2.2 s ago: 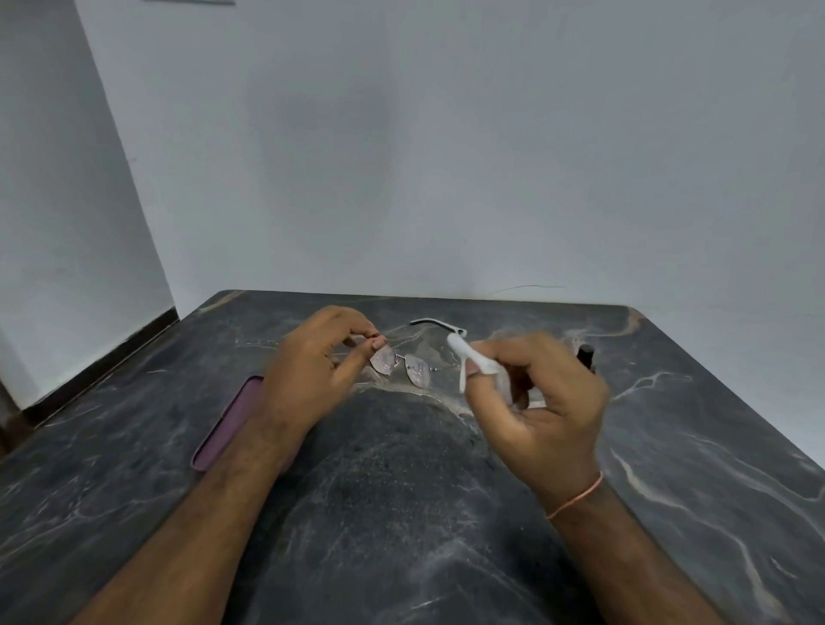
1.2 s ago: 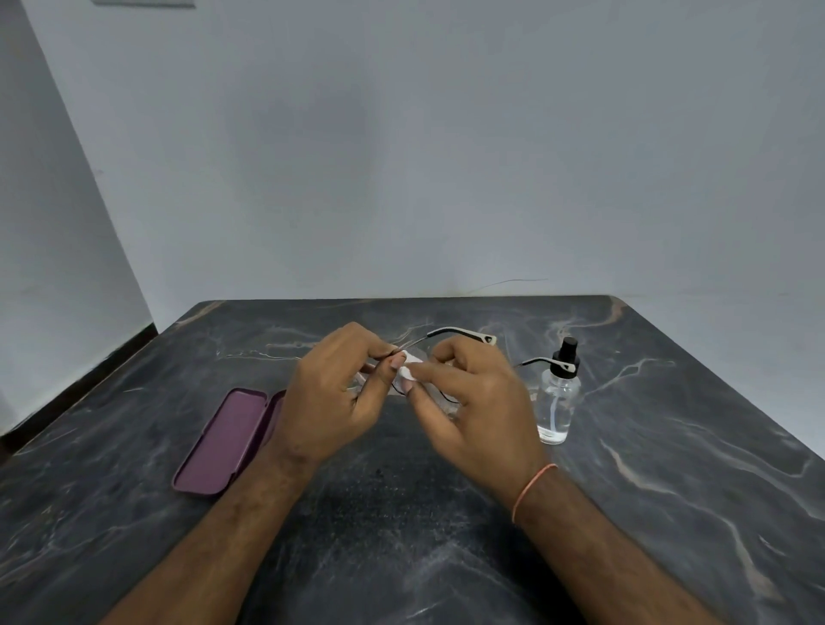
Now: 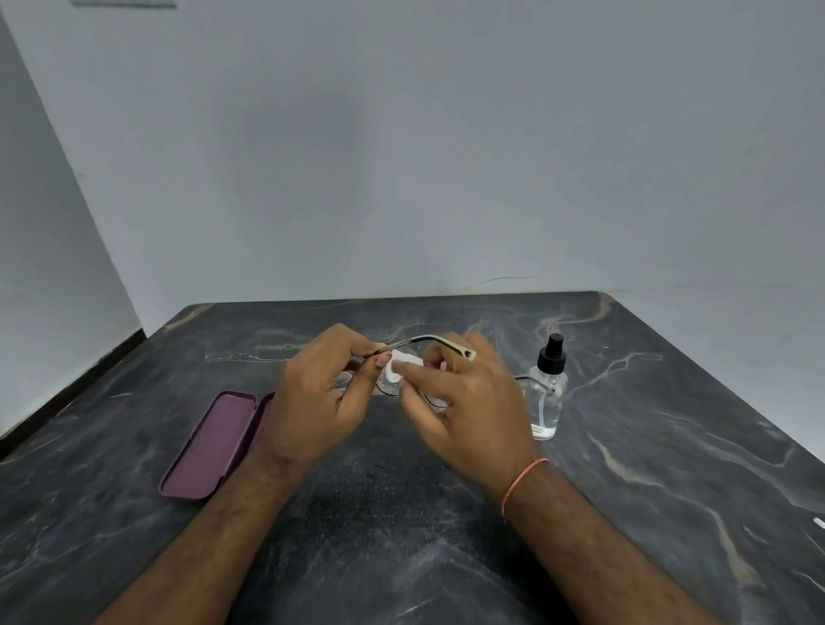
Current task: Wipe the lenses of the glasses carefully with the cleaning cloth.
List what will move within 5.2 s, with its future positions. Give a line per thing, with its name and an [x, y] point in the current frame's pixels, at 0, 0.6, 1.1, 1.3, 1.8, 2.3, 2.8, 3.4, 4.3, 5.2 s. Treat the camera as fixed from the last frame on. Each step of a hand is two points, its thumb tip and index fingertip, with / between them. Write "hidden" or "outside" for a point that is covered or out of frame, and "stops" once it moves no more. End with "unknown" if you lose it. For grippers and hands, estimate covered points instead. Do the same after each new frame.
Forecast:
thin metal-framed glasses: [415, 361] [410, 355] [400, 334] [410, 343] [425, 342] [425, 344] [432, 349] stops
white cleaning cloth: [402, 367] [390, 376] [395, 395] [389, 365] [386, 364] [394, 353] [384, 360] [396, 353] [384, 407] [388, 361]
left hand: [378, 349]/[377, 350] [368, 342]/[363, 343] [347, 321]/[346, 322] [359, 329]/[358, 328] [359, 330]/[357, 329] [361, 329]/[362, 328] [364, 329]/[371, 322] [361, 323]/[364, 321] [363, 322]/[364, 322] [363, 330]/[366, 331]
right hand: [407, 377]/[400, 366] [400, 384]/[389, 372] [405, 384]/[393, 387] [405, 368]/[384, 356] [399, 360]/[372, 351] [399, 363]/[390, 339] [395, 365]/[375, 349] [403, 363]/[394, 343] [394, 369]/[363, 377] [398, 362]/[384, 349]

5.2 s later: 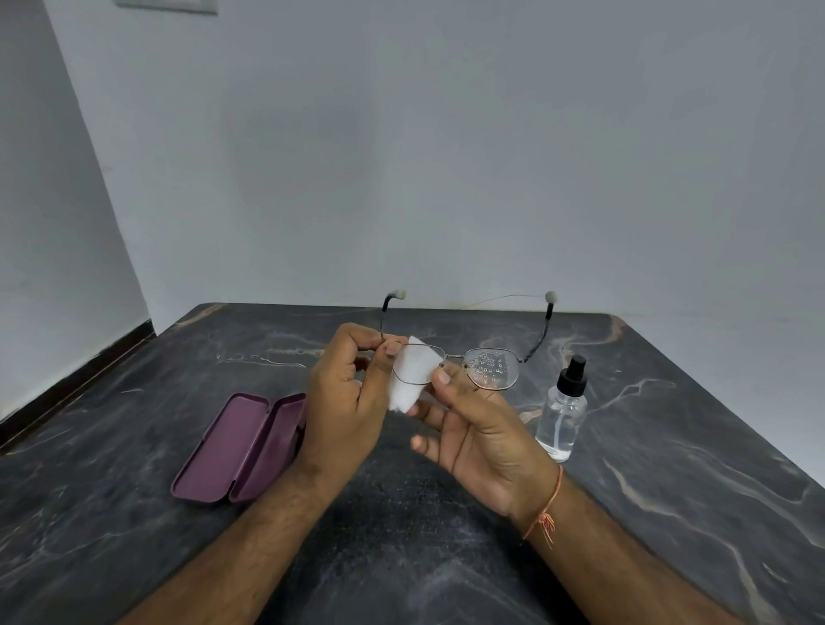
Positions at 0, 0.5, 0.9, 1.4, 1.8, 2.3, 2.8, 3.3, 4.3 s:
thin metal-framed glasses: [455, 358] [447, 361] [439, 359] [423, 348] [425, 354] [411, 387] [411, 391] [411, 388] [404, 380]
white cleaning cloth: [412, 374] [422, 384] [415, 398] [441, 368] [447, 371] [434, 387] [430, 381] [438, 376] [439, 391]
left hand: [388, 340]/[389, 342] [387, 339]/[388, 340] [381, 335]/[383, 337] [368, 327]/[367, 328] [362, 365]/[370, 319] [405, 373]/[408, 395] [407, 382]/[414, 395] [410, 378]/[411, 397] [404, 375]/[400, 393]
right hand: [425, 375]/[407, 361] [422, 379]/[413, 371] [417, 378]/[402, 377] [462, 359]/[438, 357] [462, 357]/[446, 359] [442, 370]/[430, 374] [447, 361]/[416, 363] [449, 361]/[432, 356] [445, 363]/[427, 368]

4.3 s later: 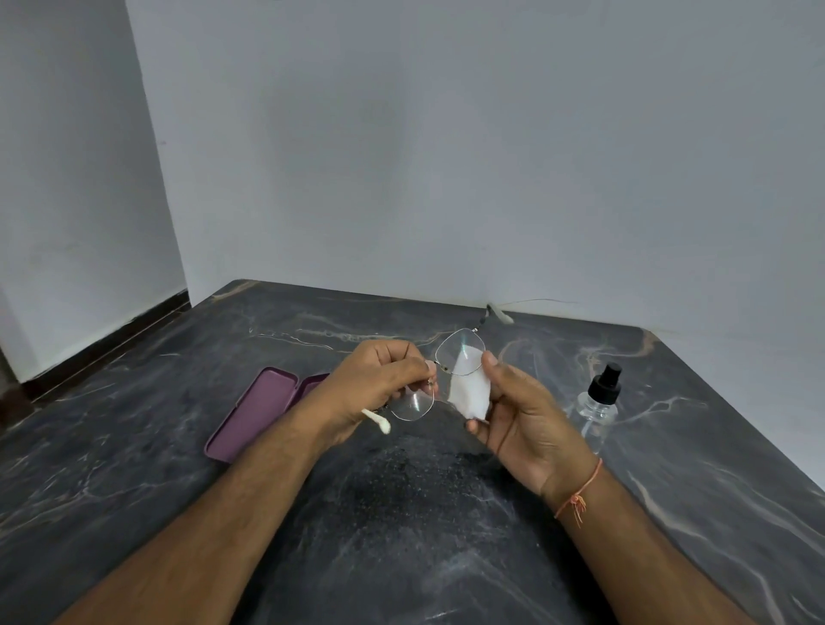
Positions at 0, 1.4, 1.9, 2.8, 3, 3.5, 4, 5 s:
white cleaning cloth: [469, 384] [476, 351] [471, 350] [458, 361] [470, 363] [475, 355] [461, 360] [463, 368]
right hand: [480, 356]/[458, 360] [488, 367]/[475, 345] [474, 371]/[461, 344] [463, 378]/[445, 360] [480, 372]/[463, 360] [479, 370]/[462, 350] [466, 375]/[450, 358] [477, 372]/[460, 361]

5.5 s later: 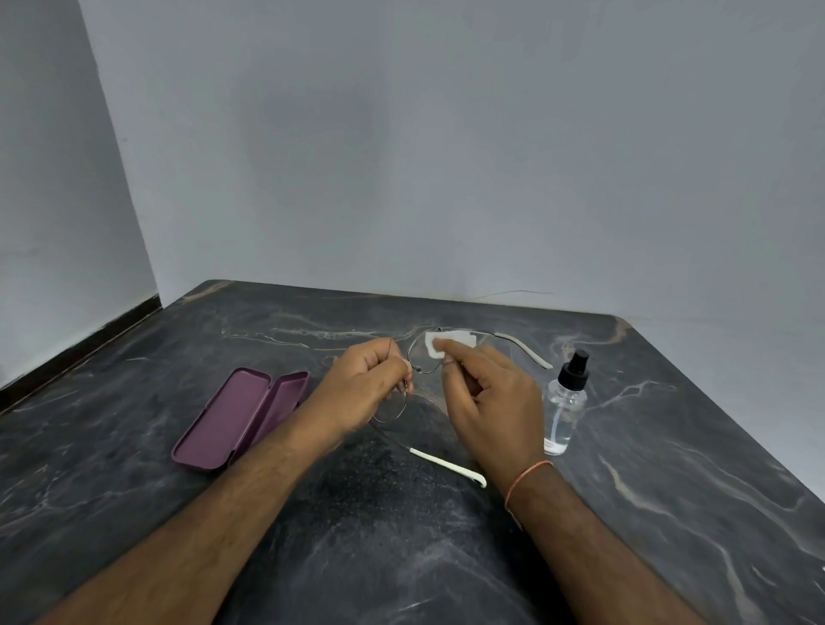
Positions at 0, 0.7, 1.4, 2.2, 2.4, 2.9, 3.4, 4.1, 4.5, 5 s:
thin metal-framed glasses: [411, 367] [405, 352] [416, 367] [410, 353] [417, 358] [416, 354] [406, 344] stops
white cleaning cloth: [449, 343] [446, 371] [435, 356] [443, 356] [441, 352] [452, 364] [405, 385] [395, 388] [401, 388] [390, 390]
left hand: [408, 362]/[410, 382] [399, 346]/[405, 364] [420, 363]/[417, 380] [413, 349]/[407, 367] [419, 353]/[417, 375] [412, 351]/[411, 373] [402, 340]/[405, 354] [400, 334]/[401, 353] [397, 334]/[400, 349] [404, 334]/[402, 349]
right hand: [452, 358]/[436, 341] [464, 354]/[446, 347] [459, 346]/[431, 338] [461, 345]/[441, 338] [459, 345]/[438, 334] [459, 344]/[448, 342] [425, 367]/[399, 368] [402, 380]/[380, 366] [401, 384]/[384, 368] [401, 381]/[374, 369]

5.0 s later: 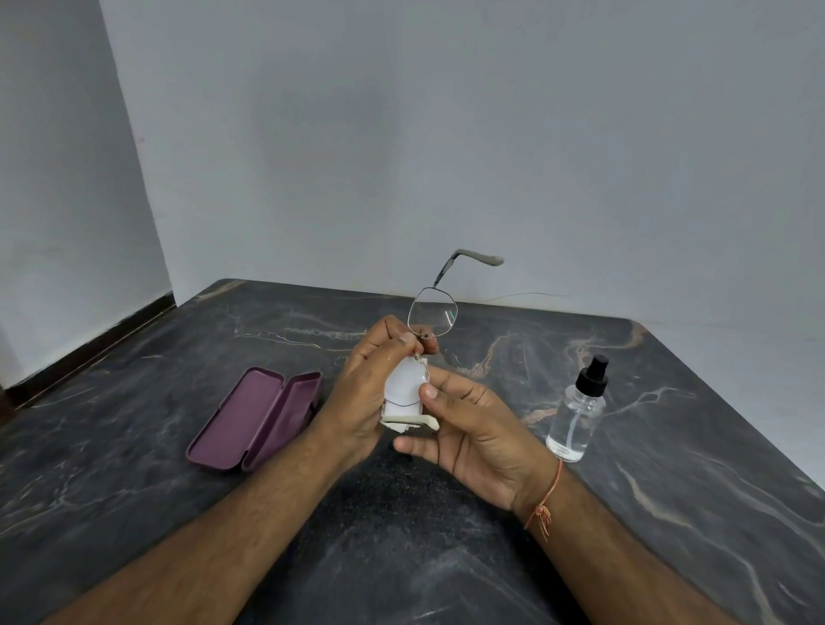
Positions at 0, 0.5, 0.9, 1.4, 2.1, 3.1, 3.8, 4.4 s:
thin metal-framed glasses: [421, 341] [419, 342] [414, 339] [407, 337] [415, 345] [416, 350] [417, 353] [433, 368]
white cleaning cloth: [405, 393] [415, 391] [412, 409] [438, 367] [410, 373] [412, 387] [403, 391] [461, 361]
left hand: [420, 337]/[417, 352] [415, 336]/[412, 350] [413, 331]/[408, 348] [407, 332]/[410, 350] [410, 340]/[409, 361] [410, 342]/[418, 360] [413, 347]/[418, 359] [427, 361]/[434, 377]
right hand: [416, 385]/[388, 372] [418, 389]/[401, 366] [418, 391]/[395, 383] [444, 365]/[441, 349] [410, 386]/[402, 365] [415, 394]/[404, 389] [407, 407]/[392, 408] [481, 349]/[462, 346]

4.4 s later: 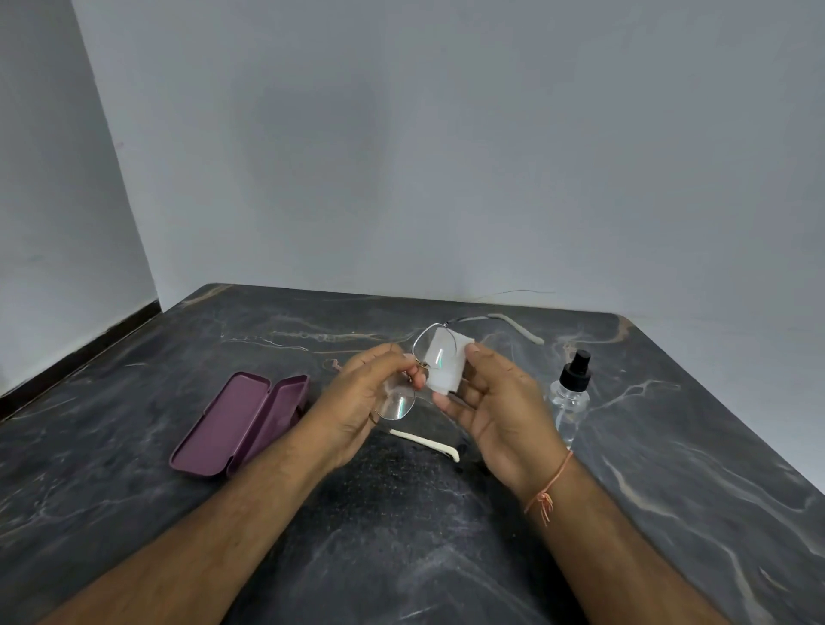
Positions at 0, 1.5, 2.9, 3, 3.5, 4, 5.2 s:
thin metal-framed glasses: [418, 367] [409, 361] [402, 368] [397, 376] [391, 420] stops
left hand: [413, 360]/[418, 376] [408, 350]/[416, 369] [395, 360]/[400, 384] [389, 366]/[390, 389] [396, 412]/[384, 424] [424, 386]/[419, 343] [420, 364]/[429, 349]
right hand: [466, 348]/[447, 345] [433, 367]/[430, 350] [458, 360]/[453, 370] [460, 358]/[454, 363] [464, 352]/[457, 345] [461, 349]/[463, 329] [443, 359]/[444, 333]

